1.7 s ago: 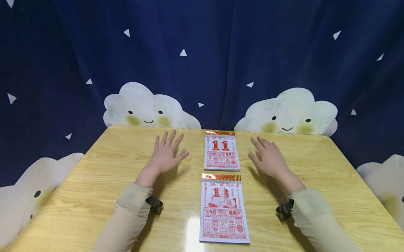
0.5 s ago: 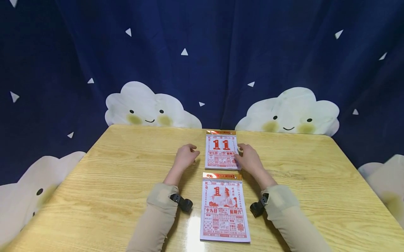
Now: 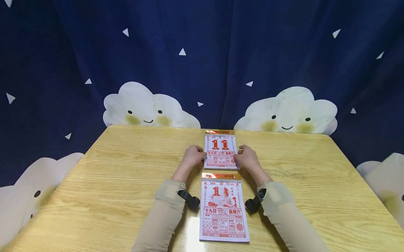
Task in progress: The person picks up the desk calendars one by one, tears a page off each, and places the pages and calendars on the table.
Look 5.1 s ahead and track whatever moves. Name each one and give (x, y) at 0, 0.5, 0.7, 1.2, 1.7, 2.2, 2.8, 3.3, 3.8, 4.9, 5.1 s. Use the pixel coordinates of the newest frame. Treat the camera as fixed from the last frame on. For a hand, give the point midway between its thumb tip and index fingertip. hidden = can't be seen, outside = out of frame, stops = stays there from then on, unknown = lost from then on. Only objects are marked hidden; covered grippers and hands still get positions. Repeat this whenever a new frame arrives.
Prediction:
red and white tear-off calendar (11/12): (221, 150) (221, 150) (221, 150) (221, 145) (220, 142) (218, 141) stops
calendar page numbered 11: (221, 151) (221, 151) (221, 151) (221, 147) (220, 144) (218, 143) (217, 142) (217, 141) (217, 141) (223, 124) (227, 127)
left hand: (207, 152) (205, 153) (207, 152) (206, 147) (204, 144) (202, 143) stops
right hand: (239, 151) (239, 155) (240, 154) (239, 148) (239, 146) (238, 143) (219, 161) (219, 161) (220, 158) (239, 128) (242, 125)

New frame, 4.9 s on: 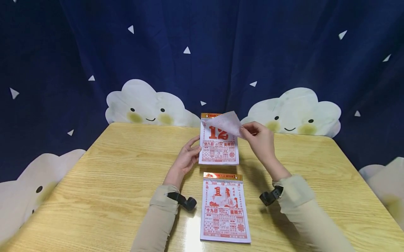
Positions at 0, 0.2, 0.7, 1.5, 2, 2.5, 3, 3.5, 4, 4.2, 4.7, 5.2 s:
red and white tear-off calendar (11/12): (219, 141) (218, 142) (219, 142) (219, 142) (218, 141) (214, 138) (216, 139) (216, 140) (209, 136) (205, 137) (207, 141) (210, 145)
calendar page numbered 11: (226, 124) (230, 127) (235, 125) (237, 126) (238, 125) (239, 121) (244, 122) (244, 124) (256, 114) (263, 118) (261, 126) (260, 132)
left hand: (202, 142) (202, 142) (203, 143) (203, 142) (202, 141) (199, 140) (200, 141) (200, 141) (194, 139) (190, 139) (192, 142) (196, 144)
right hand: (242, 128) (246, 125) (251, 123) (250, 121) (252, 120) (259, 118) (263, 118) (262, 118) (278, 119) (285, 119) (282, 124) (280, 125)

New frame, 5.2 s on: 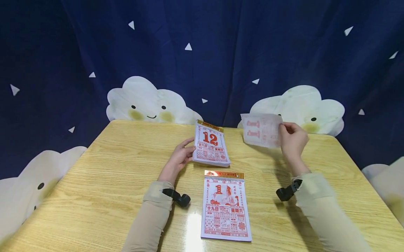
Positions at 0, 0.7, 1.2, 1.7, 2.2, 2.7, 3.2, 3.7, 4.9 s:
calendar page numbered 11: (262, 130) (246, 142) (253, 146) (250, 149) stops
red and white tear-off calendar (1/2): (225, 205) (225, 205) (225, 205) (225, 205) (225, 205) (225, 205) (225, 197) (222, 178) (220, 149)
calendar page numbered 1: (225, 208) (225, 208) (225, 208) (225, 208) (225, 208) (225, 208) (225, 199) (222, 181) (220, 152)
left hand: (197, 142) (198, 146) (198, 147) (201, 150) (197, 160) (206, 176) (205, 173) (206, 158) (202, 137)
right hand: (283, 123) (253, 147) (248, 161) (249, 163) (246, 167) (244, 180) (243, 174) (243, 163) (237, 140)

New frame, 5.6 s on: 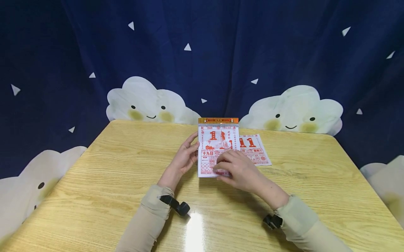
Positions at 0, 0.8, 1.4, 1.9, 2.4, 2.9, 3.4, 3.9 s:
red and white tear-off calendar (1/2): (219, 148) (218, 149) (216, 150) (215, 152) (216, 151) (215, 152) (205, 143) (198, 144)
calendar page numbered 1: (219, 150) (218, 148) (228, 135) (235, 133) (238, 133) (238, 133) (244, 120) (263, 116)
left hand: (201, 137) (201, 138) (199, 139) (200, 139) (200, 138) (200, 138) (189, 134) (182, 135)
right hand: (217, 174) (224, 163) (243, 131) (249, 126) (255, 125) (254, 122) (269, 118) (287, 114)

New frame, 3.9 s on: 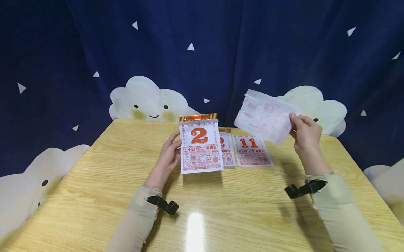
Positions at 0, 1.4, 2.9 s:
red and white tear-off calendar (1/2): (200, 143) (196, 172) (209, 194)
calendar page numbered 1: (266, 117) (282, 144) (264, 189)
left hand: (184, 135) (183, 157) (193, 181)
right hand: (291, 115) (297, 139) (262, 205)

